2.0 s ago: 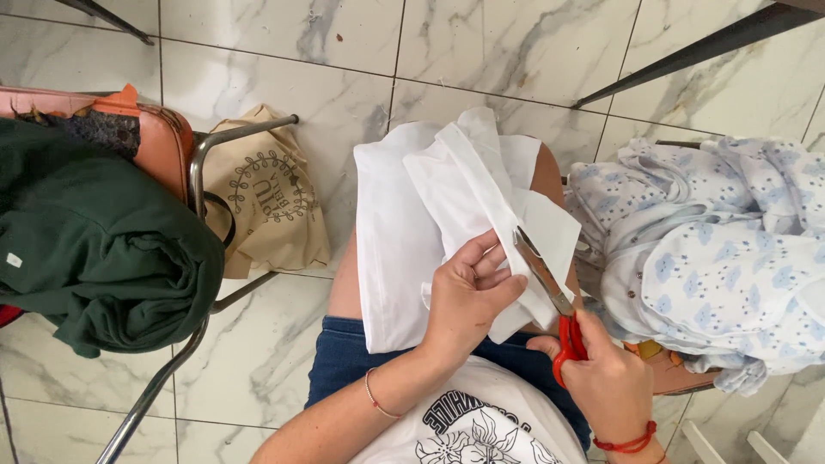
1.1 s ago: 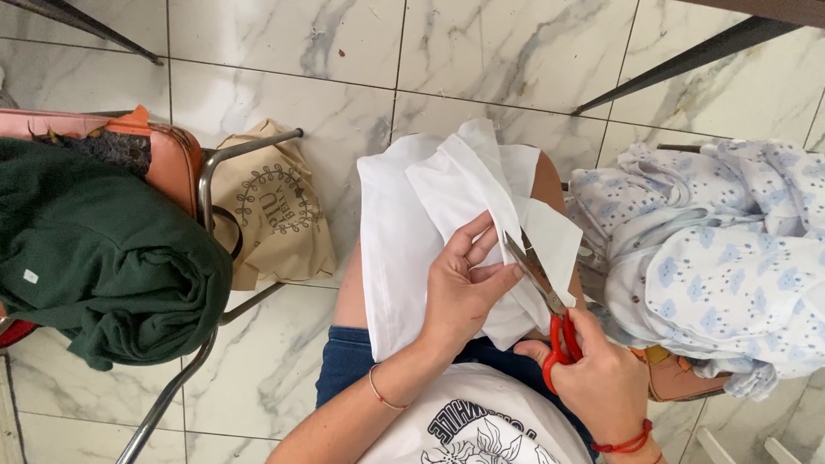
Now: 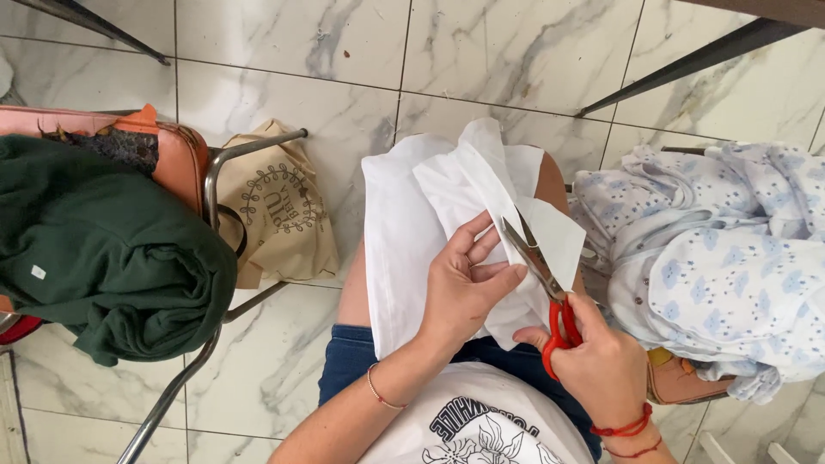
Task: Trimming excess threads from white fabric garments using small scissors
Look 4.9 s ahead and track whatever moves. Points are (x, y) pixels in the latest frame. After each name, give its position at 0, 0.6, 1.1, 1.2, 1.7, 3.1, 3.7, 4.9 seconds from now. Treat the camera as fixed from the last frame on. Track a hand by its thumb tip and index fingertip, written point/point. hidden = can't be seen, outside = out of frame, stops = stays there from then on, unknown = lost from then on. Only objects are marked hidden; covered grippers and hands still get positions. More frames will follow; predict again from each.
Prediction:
red-handled scissors: (553, 290) (553, 287) (556, 286) (553, 287) (556, 278) (558, 289) (552, 277) (585, 253)
small white garment: (492, 213) (495, 212) (497, 217) (498, 217) (500, 218) (504, 224) (507, 229) (499, 238)
left hand: (523, 269)/(498, 211) (522, 269)/(496, 209) (512, 252)/(492, 200) (517, 259)/(492, 195) (515, 251)/(499, 206) (497, 237)/(491, 201) (515, 258)/(495, 200) (481, 291)/(480, 230)
right hand: (516, 336)/(565, 305) (514, 331)/(567, 305) (520, 327)/(570, 313) (514, 327)/(564, 310) (523, 319)/(568, 309) (521, 331)/(573, 315) (509, 315)/(569, 291) (512, 278)/(555, 273)

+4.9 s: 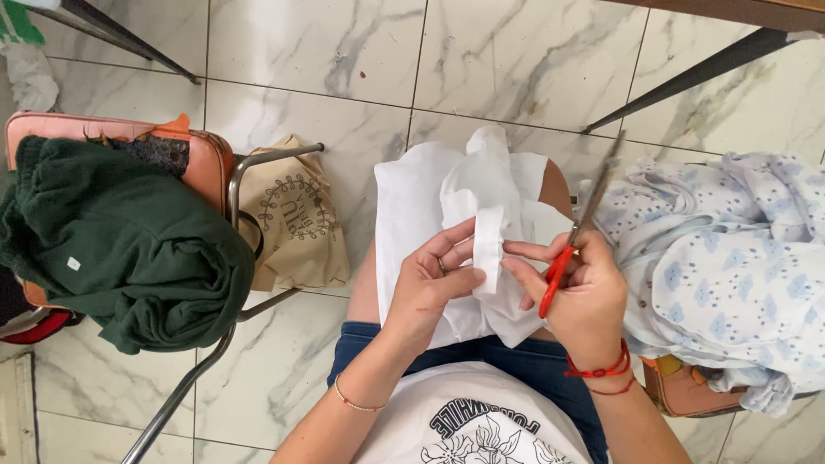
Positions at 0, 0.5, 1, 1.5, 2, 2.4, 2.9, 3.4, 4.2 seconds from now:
red-handled scissors: (575, 237) (680, 230) (560, 240) (625, 132) (616, 328) (598, 399) (593, 374) stops
small white garment: (496, 226) (495, 247) (477, 253) (468, 271) (467, 237) (472, 240) stops
left hand: (480, 275)/(480, 220) (417, 294)/(453, 269) (415, 276)/(387, 300) (509, 412)/(513, 400) (538, 335)/(546, 311) (557, 332)/(556, 304) (561, 339)/(568, 305) (564, 338)/(566, 296) (569, 338)/(570, 302)
right hand: (508, 262)/(548, 257) (610, 228)/(652, 237) (529, 280)/(566, 272) (559, 145)/(605, 152) (575, 372)/(601, 346) (566, 439)/(612, 409) (561, 408)/(613, 387) (555, 406)/(607, 389) (550, 403)/(599, 387)

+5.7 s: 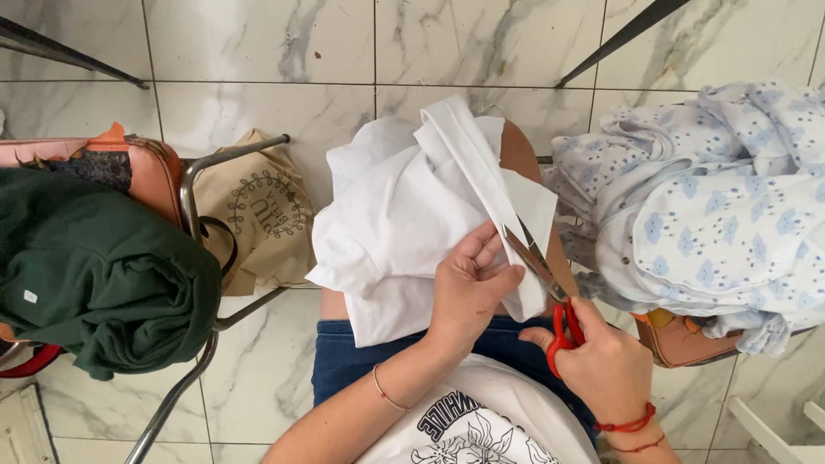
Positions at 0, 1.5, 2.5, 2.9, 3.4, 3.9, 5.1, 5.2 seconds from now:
red-handled scissors: (556, 291) (550, 259) (543, 245) (558, 244) (567, 250) (608, 289) (584, 290) (587, 294)
small white garment: (425, 213) (420, 212) (417, 210) (414, 200) (424, 214) (426, 215) (432, 224) (434, 225)
left hand: (521, 268)/(507, 219) (507, 240)/(493, 192) (503, 228)/(482, 177) (494, 205)/(475, 159) (514, 230)/(510, 195) (505, 272)/(456, 165) (529, 273)/(521, 240) (529, 275)/(523, 244)
right hand: (521, 334)/(570, 313) (522, 305)/(562, 288) (508, 300)/(558, 278) (526, 291)/(560, 267) (516, 296)/(544, 278) (556, 325)/(585, 317) (550, 333)/(605, 301) (555, 337)/(609, 305)

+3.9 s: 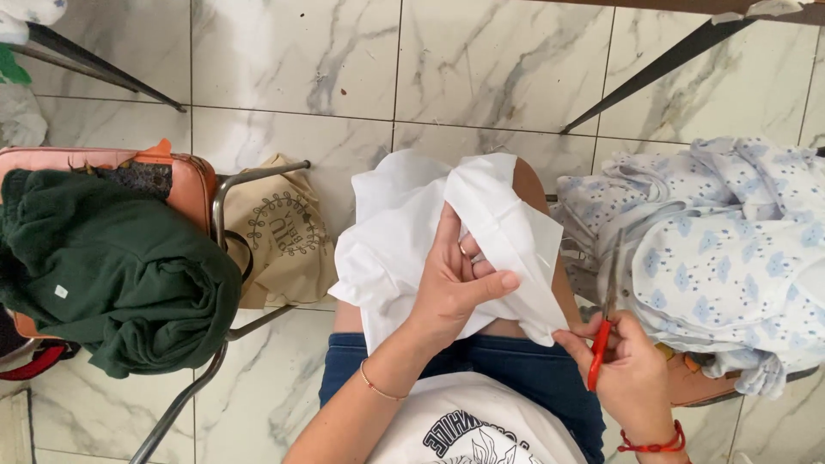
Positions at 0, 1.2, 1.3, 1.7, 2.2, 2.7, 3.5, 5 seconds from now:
red-handled scissors: (607, 312) (585, 313) (587, 317) (584, 313) (583, 312) (572, 298) (562, 276) (476, 357)
small white garment: (445, 232) (449, 241) (450, 242) (450, 241) (448, 243) (446, 239) (442, 231) (460, 265)
left hand: (516, 280)/(475, 188) (535, 290)/(529, 261) (535, 292)/(530, 264) (536, 294)/(534, 258) (540, 297)/(536, 256) (530, 279)/(523, 241) (521, 261)/(507, 221) (388, 294)/(389, 281)
right hand: (559, 343)/(585, 338) (553, 353)/(604, 324) (557, 358)/(608, 329) (554, 352)/(605, 323) (557, 352)/(602, 324) (539, 338)/(594, 304) (531, 321)/(585, 286) (518, 387)/(488, 352)

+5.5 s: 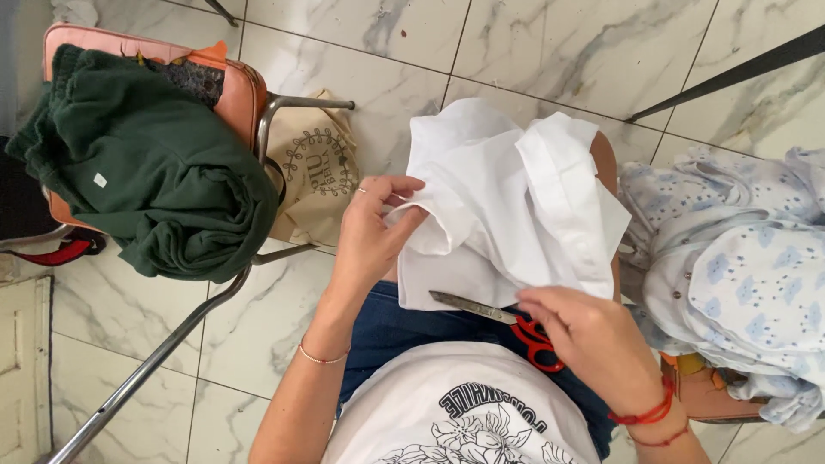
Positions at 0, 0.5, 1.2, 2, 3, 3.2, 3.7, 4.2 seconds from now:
red-handled scissors: (503, 317) (503, 317) (503, 317) (503, 317) (503, 317) (503, 317) (516, 320) (523, 324)
small white garment: (522, 213) (511, 203) (523, 201) (565, 196) (566, 196) (567, 199) (569, 199) (573, 202)
left hand: (418, 214)/(421, 191) (394, 230)/(381, 220) (427, 208)/(439, 234) (533, 242)/(529, 188) (520, 236)/(528, 239) (520, 235)/(525, 241) (572, 246)/(564, 175) (588, 233)/(584, 196)
right hand: (532, 311)/(522, 299) (473, 256)/(475, 246) (502, 252)/(497, 247) (571, 257)/(561, 242) (614, 235)/(572, 245) (576, 257)/(555, 249) (543, 322)/(539, 314) (565, 359)/(544, 330)

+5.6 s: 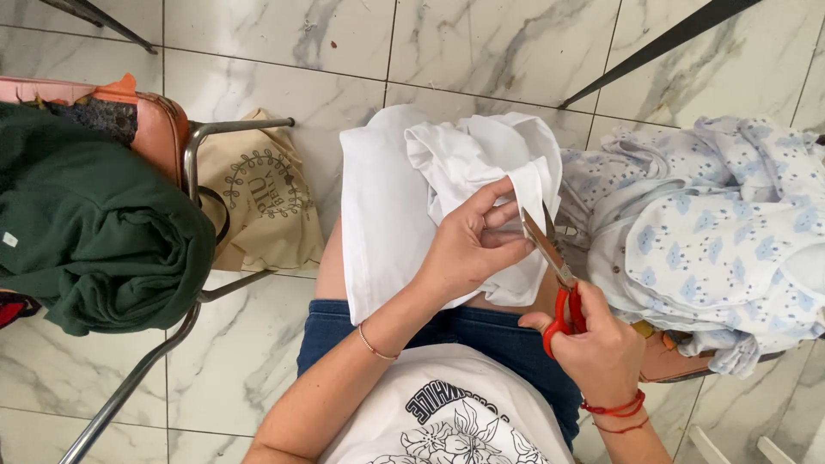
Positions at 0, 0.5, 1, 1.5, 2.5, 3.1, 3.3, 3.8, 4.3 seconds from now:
red-handled scissors: (563, 273) (564, 272) (563, 264) (582, 220) (583, 204) (581, 210) (560, 277) (552, 296) (544, 279)
small white garment: (492, 180) (492, 176) (490, 175) (496, 198) (489, 208) (486, 201) (484, 199) (486, 195) (486, 190)
left hand: (533, 244)/(532, 184) (531, 250)/(532, 187) (529, 252)/(531, 188) (513, 300)/(516, 283) (512, 318)/(480, 328) (467, 244)/(468, 190) (472, 250)/(472, 178) (472, 272)/(481, 184) (490, 290)/(499, 202)
right hand: (520, 315)/(574, 304) (522, 309)/(578, 320) (531, 295)/(567, 311) (540, 248)/(554, 250) (517, 225)/(549, 225) (529, 243)/(555, 234) (525, 326)/(558, 296) (522, 338)/(567, 316) (512, 315)/(564, 288)

